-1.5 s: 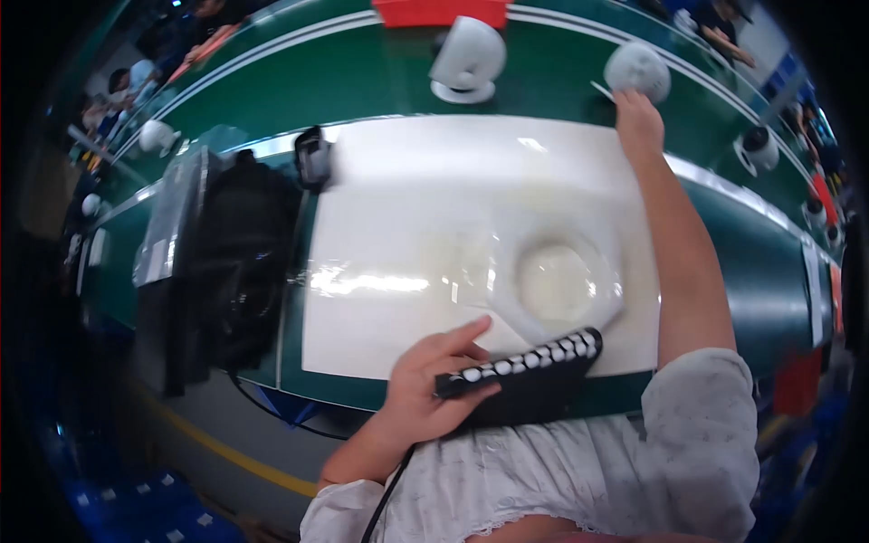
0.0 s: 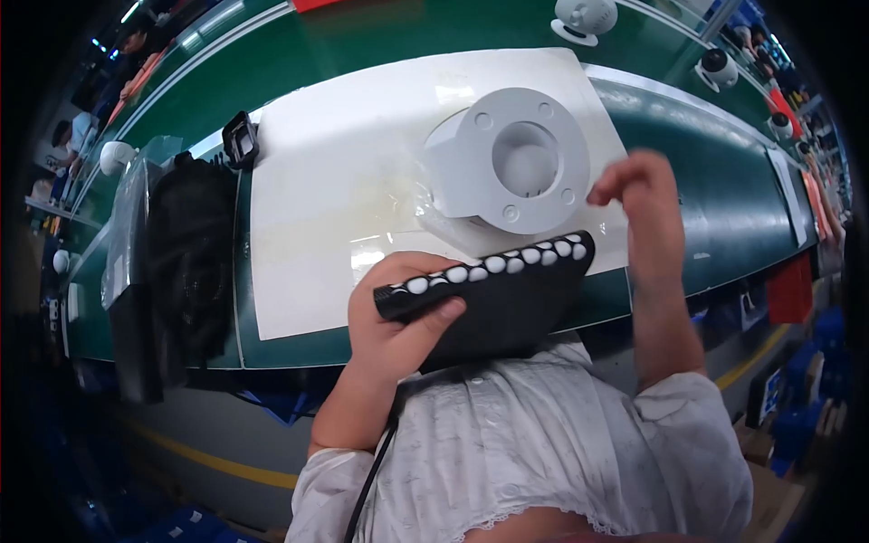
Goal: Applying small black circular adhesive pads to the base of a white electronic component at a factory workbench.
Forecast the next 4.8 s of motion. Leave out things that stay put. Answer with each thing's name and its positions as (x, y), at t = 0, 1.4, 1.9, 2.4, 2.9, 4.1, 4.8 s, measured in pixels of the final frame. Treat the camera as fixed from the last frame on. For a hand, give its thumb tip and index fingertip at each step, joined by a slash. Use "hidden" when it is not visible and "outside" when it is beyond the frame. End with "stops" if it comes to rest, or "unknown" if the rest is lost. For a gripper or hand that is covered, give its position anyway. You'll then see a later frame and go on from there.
black adhesive pad sheet: (496, 301) (501, 310) (501, 317) (520, 301) (520, 295) (509, 292) (502, 309)
small white desk fan: (511, 160) (511, 160) (511, 160) (510, 158) (502, 155) (492, 144) (503, 156)
round black adhesive pad: hidden (551, 241) (526, 267) (544, 52) (538, 40) (488, 109) (488, 109)
left hand: (461, 301)/(448, 284) (460, 302)/(443, 297) (468, 308)/(458, 298) (485, 299)/(478, 279) (480, 301)/(469, 287) (487, 283)/(478, 273) (476, 295)/(477, 273)
right hand: (622, 189)/(614, 155) (546, 262)/(562, 239) (531, 290)/(564, 274) (579, 109)/(662, 24) (570, 115)/(566, 29) (552, 219)/(538, 193) (537, 290)/(548, 286)

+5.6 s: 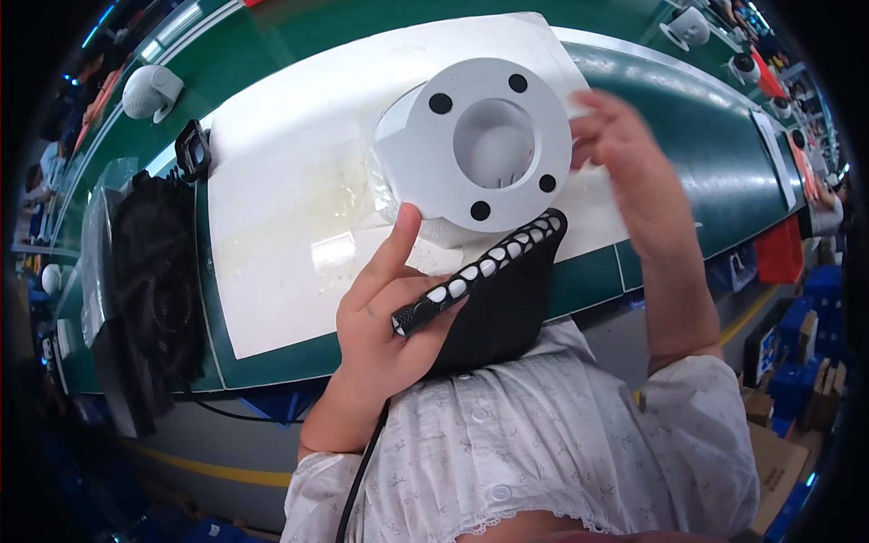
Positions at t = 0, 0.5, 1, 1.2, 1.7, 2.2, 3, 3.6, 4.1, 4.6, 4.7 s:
black adhesive pad sheet: (496, 299) (483, 294) (482, 295) (474, 291) (464, 293) stops
small white desk fan: (477, 147) outside outside stops
left hand: (452, 296)/(445, 279) (451, 308)/(433, 289) (453, 299)/(442, 286) (446, 286)/(432, 241) (440, 286)/(430, 237) (443, 289)/(428, 248) stops
right hand: (596, 143)/(569, 102) outside (507, 39)/(511, 25) (480, 71)/(476, 52) stops

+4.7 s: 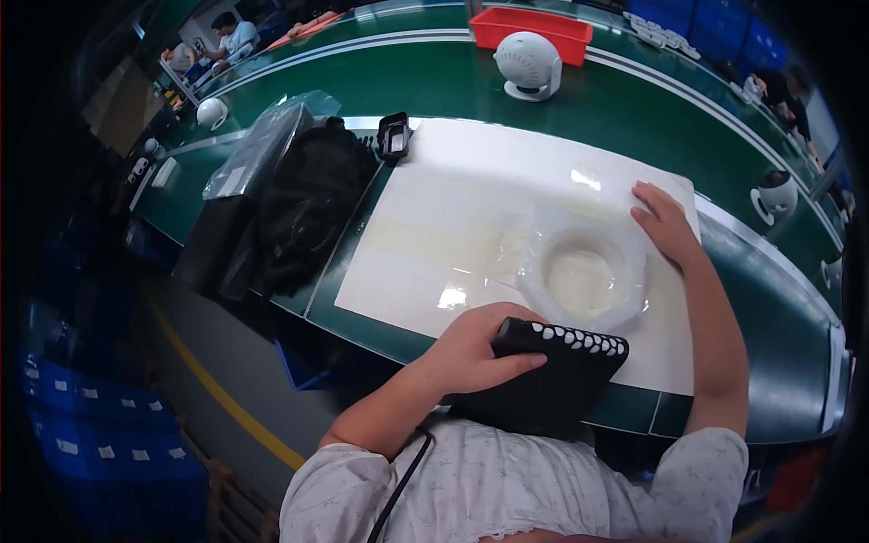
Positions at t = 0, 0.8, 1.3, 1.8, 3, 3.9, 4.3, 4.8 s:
black adhesive pad sheet: (546, 376) (547, 376) (548, 376) (550, 378) (564, 378) (555, 390) (541, 385) (551, 384)
small white desk fan: (528, 65) (528, 65) (528, 65) (528, 65) (641, 99) (647, 249) (617, 268) (614, 259)
left hand: (536, 359)/(539, 325) (534, 359)/(544, 326) (536, 358)/(545, 325) (537, 359)/(546, 326) (534, 386)/(545, 351) (528, 377)/(533, 359) (518, 372)/(509, 353) (528, 368)/(526, 345)

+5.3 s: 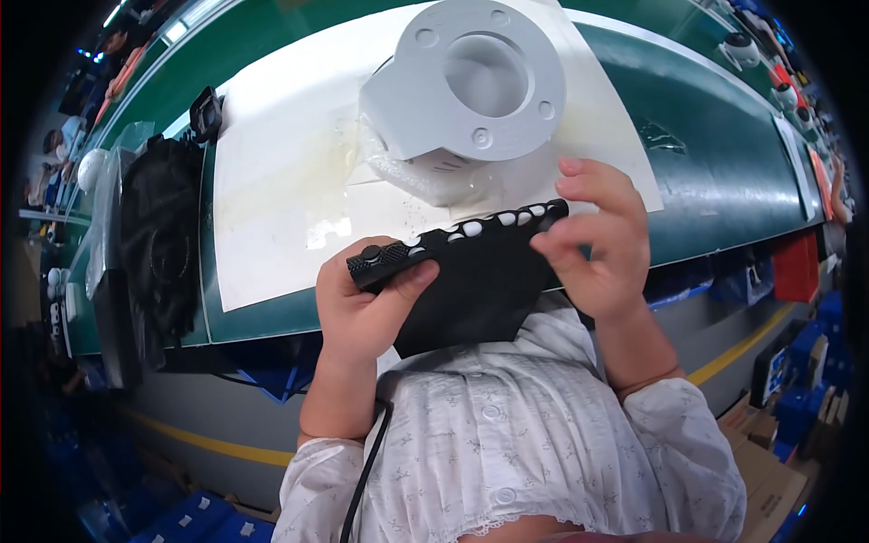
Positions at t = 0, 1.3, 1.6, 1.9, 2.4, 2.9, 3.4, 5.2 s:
black adhesive pad sheet: (464, 276) (503, 243) (509, 237) (503, 235) (501, 227) (491, 225) (487, 224) (486, 231)
small white desk fan: (466, 88) (470, 88) (467, 91) (465, 107) (449, 92) (455, 82) stops
left hand: (432, 266)/(415, 263) (463, 247)/(439, 209) (458, 252)/(442, 214) (456, 247)/(447, 211) (462, 234)/(456, 202) (462, 218)/(454, 190) (462, 210)/(451, 191) (455, 212)/(441, 198)

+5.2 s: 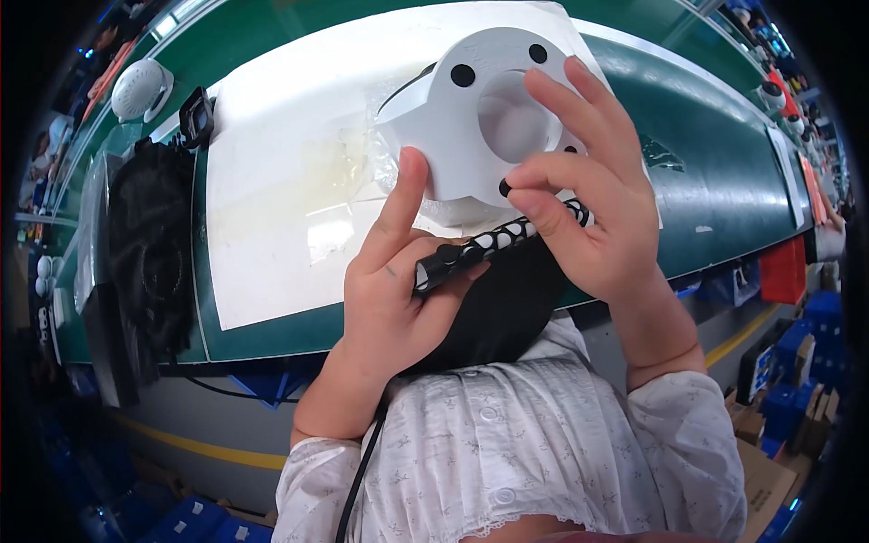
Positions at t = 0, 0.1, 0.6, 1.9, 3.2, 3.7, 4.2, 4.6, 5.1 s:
black adhesive pad sheet: (496, 292) (497, 294) (491, 305) (456, 277) (451, 298) (451, 296) (451, 297) (462, 293) (442, 292)
small white desk fan: (482, 119) (485, 118) (485, 119) outside stops
left hand: (465, 265)/(452, 254) (468, 265)/(455, 255) (459, 263)/(454, 260) (409, 293)/(392, 267) (402, 277)/(391, 254) (404, 277)/(393, 253) (403, 290)/(395, 262) (410, 286)/(405, 259) (391, 279)/(383, 255)
right hand: (529, 190)/(531, 175) (536, 211)/(532, 185) (541, 224)/(533, 179) (504, 61)/(496, 43) (514, 72)/(502, 57) (513, 71)/(501, 55) (701, 241)/(711, 215) (771, 396)/(778, 391) (785, 339)/(788, 334)

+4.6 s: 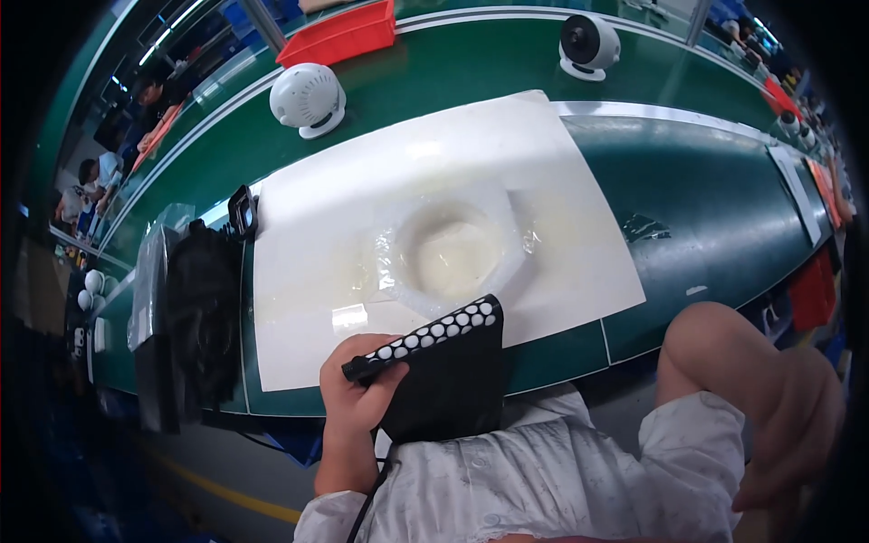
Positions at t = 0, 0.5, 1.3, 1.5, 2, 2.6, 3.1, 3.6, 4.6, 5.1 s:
black adhesive pad sheet: (441, 371) (428, 370) (432, 379) (435, 383) (432, 374) (434, 370) (432, 368) (421, 370) (439, 377) (434, 379)
small white desk fan: (307, 99) (307, 99) (307, 99) (307, 99) (307, 99) (307, 99) (422, 50) (391, 222) (422, 233) (422, 233)
left hand: (401, 365)/(394, 345) (388, 360)/(380, 342) (399, 365)/(388, 348) (402, 369)/(391, 352) (397, 355)/(387, 339) (404, 367)/(395, 343) (403, 378)/(394, 352) (394, 372)/(381, 359) (411, 360)/(407, 349) (415, 358)/(410, 346)
right hand: (755, 433)/(762, 427) (762, 372)/(765, 366) (815, 397)/(815, 391) (814, 377)/(812, 373) (799, 336)/(792, 338) (460, 149)/(443, 124) (418, 103)/(421, 84) (479, 165)/(468, 173) (492, 334)/(498, 319) (475, 333)/(476, 327)

